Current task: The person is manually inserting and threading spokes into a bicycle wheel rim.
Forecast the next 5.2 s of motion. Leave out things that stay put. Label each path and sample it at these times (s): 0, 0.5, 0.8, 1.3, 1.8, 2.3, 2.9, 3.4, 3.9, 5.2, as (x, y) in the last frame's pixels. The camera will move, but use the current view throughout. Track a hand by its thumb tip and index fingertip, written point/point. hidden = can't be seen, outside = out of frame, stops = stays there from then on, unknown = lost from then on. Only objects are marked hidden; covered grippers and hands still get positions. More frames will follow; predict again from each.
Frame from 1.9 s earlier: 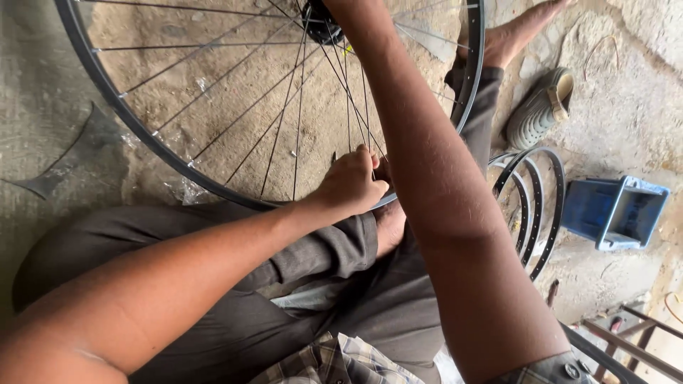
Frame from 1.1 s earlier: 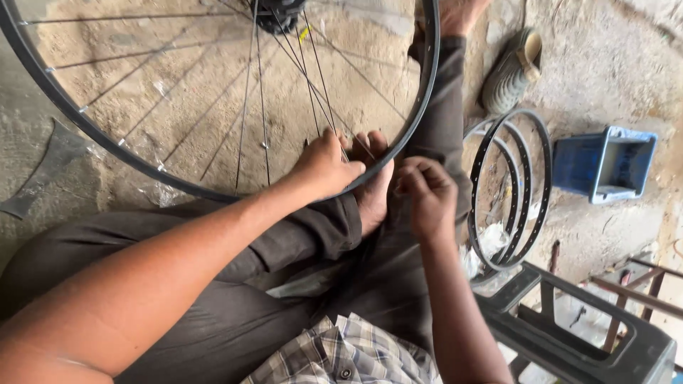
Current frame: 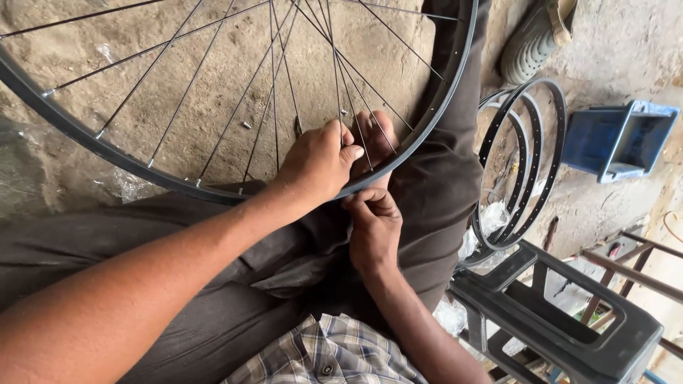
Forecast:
black spoked bicycle wheel: (251, 69) (254, 66) (253, 61) (244, 57) (243, 59) (244, 56) (247, 55) (244, 52) (247, 52) (243, 22)
left hand: (361, 148)/(346, 143) (360, 149)/(345, 145) (360, 149)/(345, 146) (358, 149)/(344, 147) (357, 150)/(345, 146) (352, 169)/(338, 165) (348, 187)/(338, 177) (347, 185)/(337, 175) (353, 178)/(339, 177) (291, 60)/(288, 57)
right hand: (351, 195)/(356, 199) (348, 199)/(356, 200) (347, 198)/(357, 203) (348, 196)/(357, 198) (350, 194)/(363, 197) (347, 192)/(354, 190) (343, 189)/(344, 185) (341, 187)/(343, 183) (341, 188)/(345, 183) (345, 128)/(347, 101)

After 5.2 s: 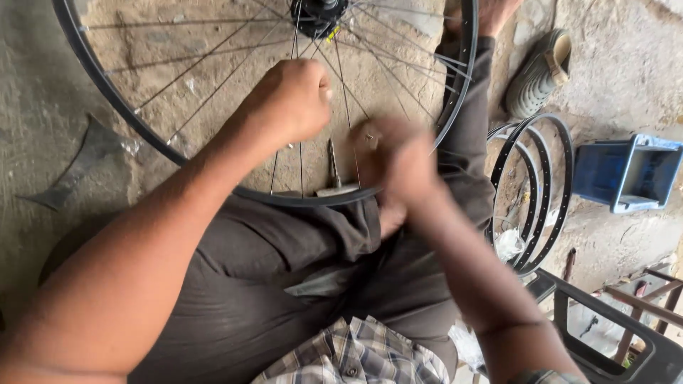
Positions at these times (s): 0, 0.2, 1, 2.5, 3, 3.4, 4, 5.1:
black spoked bicycle wheel: (283, 69) (281, 68) (277, 65) (288, 91) (282, 91) (260, 101) (272, 114) (270, 102)
small silver spoke nipple: (363, 138) (363, 138) (363, 138) (363, 138) (370, 179) (376, 217) hidden hidden
left hand: (320, 97)/(317, 95) (343, 84)/(340, 90) (336, 84)/(337, 95) (383, 165)/(386, 173) (380, 164)/(384, 172) (357, 157)/(359, 161) (360, 153)/(364, 156) (367, 162)/(363, 157)
right hand: (366, 150)/(368, 128) (389, 79)/(395, 85) (409, 20)/(408, 24) (357, 162)/(360, 150) (401, 168)/(403, 155) (388, 219)/(385, 219) (383, 185)/(387, 183) (376, 178)/(375, 174)

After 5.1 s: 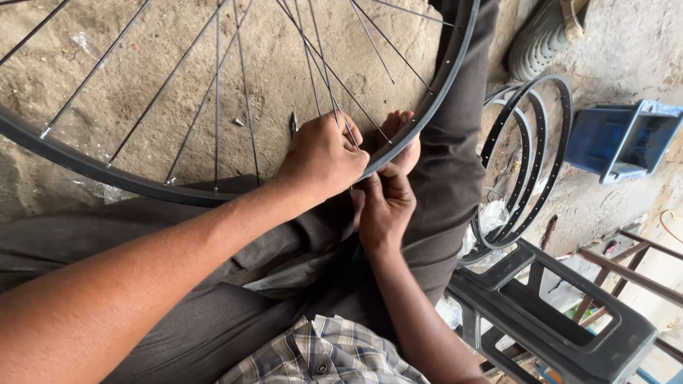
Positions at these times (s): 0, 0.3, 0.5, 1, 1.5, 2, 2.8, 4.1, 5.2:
black spoked bicycle wheel: (240, 75) (246, 59) (262, 63) (285, 88) (286, 84) (255, 54) (246, 65) (259, 64) (248, 50)
left hand: (358, 152)/(354, 146) (369, 151)/(353, 135) (366, 151)/(352, 134) (366, 151)/(355, 127) (370, 147)/(360, 122) (365, 141)/(346, 122) (368, 143)/(346, 153) (370, 138)/(356, 148) (367, 157)/(349, 133)
right hand: (369, 170)/(368, 164) (403, 172)/(410, 165) (412, 165)/(413, 151) (404, 140)/(401, 140) (396, 152)/(407, 136) (380, 163)/(380, 149) (386, 185)/(374, 178) (368, 185)/(375, 185) (354, 184)/(359, 178)

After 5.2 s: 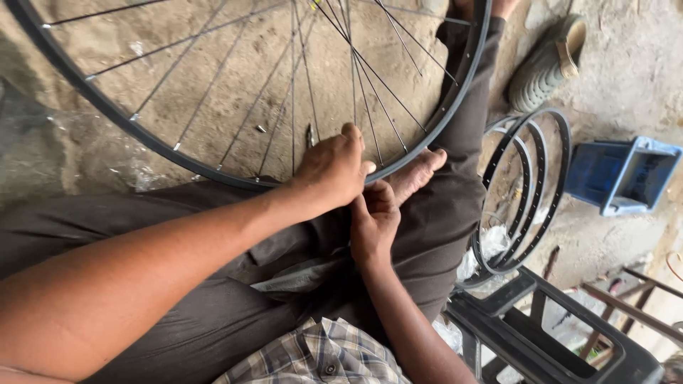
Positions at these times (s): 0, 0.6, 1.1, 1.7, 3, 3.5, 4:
black spoked bicycle wheel: (267, 64) (268, 63) (270, 60) (281, 53) (267, 59) (272, 61) (266, 65)
small silver spoke nipple: (260, 129) (260, 129) (320, 172) (396, 227) hidden hidden hidden
left hand: (368, 163)/(352, 142) (382, 168)/(361, 144) (360, 173)/(350, 144) (334, 171)/(328, 131) (350, 159)/(333, 135) (345, 162)/(331, 135) (295, 164)/(287, 153)
right hand: (355, 189)/(360, 184) (287, 159)/(281, 137) (259, 130)/(259, 122) (393, 228)/(386, 232) (429, 195)/(425, 188) (416, 184)/(415, 182) (387, 167)/(394, 151)

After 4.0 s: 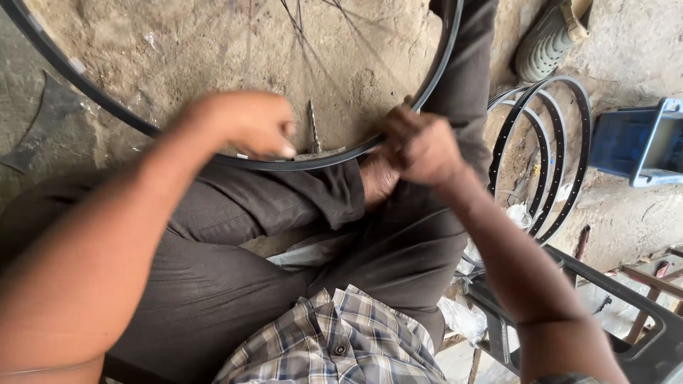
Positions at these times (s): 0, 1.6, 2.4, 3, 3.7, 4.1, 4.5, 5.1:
black spoked bicycle wheel: (251, 59) (257, 58) (253, 80) (259, 90) (258, 86) (261, 92) stops
left hand: (287, 153)/(280, 144) (315, 36)/(319, 43) (378, 122)/(378, 124) (369, 129)/(360, 117) (367, 129)/(356, 114) (365, 127)/(358, 112) (368, 134)/(362, 115) (368, 134)/(361, 112)
right hand: (378, 149)/(384, 132) (371, 3)/(380, 11) (357, 218)/(347, 214) (387, 172)/(384, 162) (381, 151)/(390, 149) (372, 157)/(373, 157) (358, 165)/(347, 161) (358, 168)/(345, 164)

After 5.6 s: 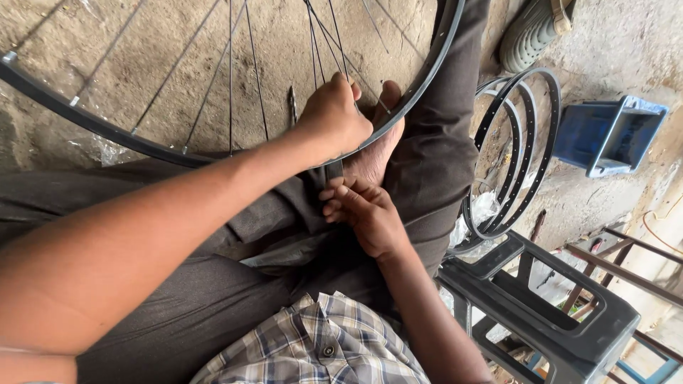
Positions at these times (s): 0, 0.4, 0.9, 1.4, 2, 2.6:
black spoked bicycle wheel: (235, 59) (249, 64) (248, 52) (247, 50) outside outside
left hand: (371, 124)/(352, 96) (383, 115)/(364, 90) (377, 116)/(364, 87) (345, 116)/(342, 98) (347, 113)/(345, 89) (307, 105)/(303, 91)
right hand: (344, 187)/(331, 184) (338, 151)/(336, 140) (316, 158)/(317, 137) (347, 191)/(361, 155) (325, 90)/(265, 64) outside

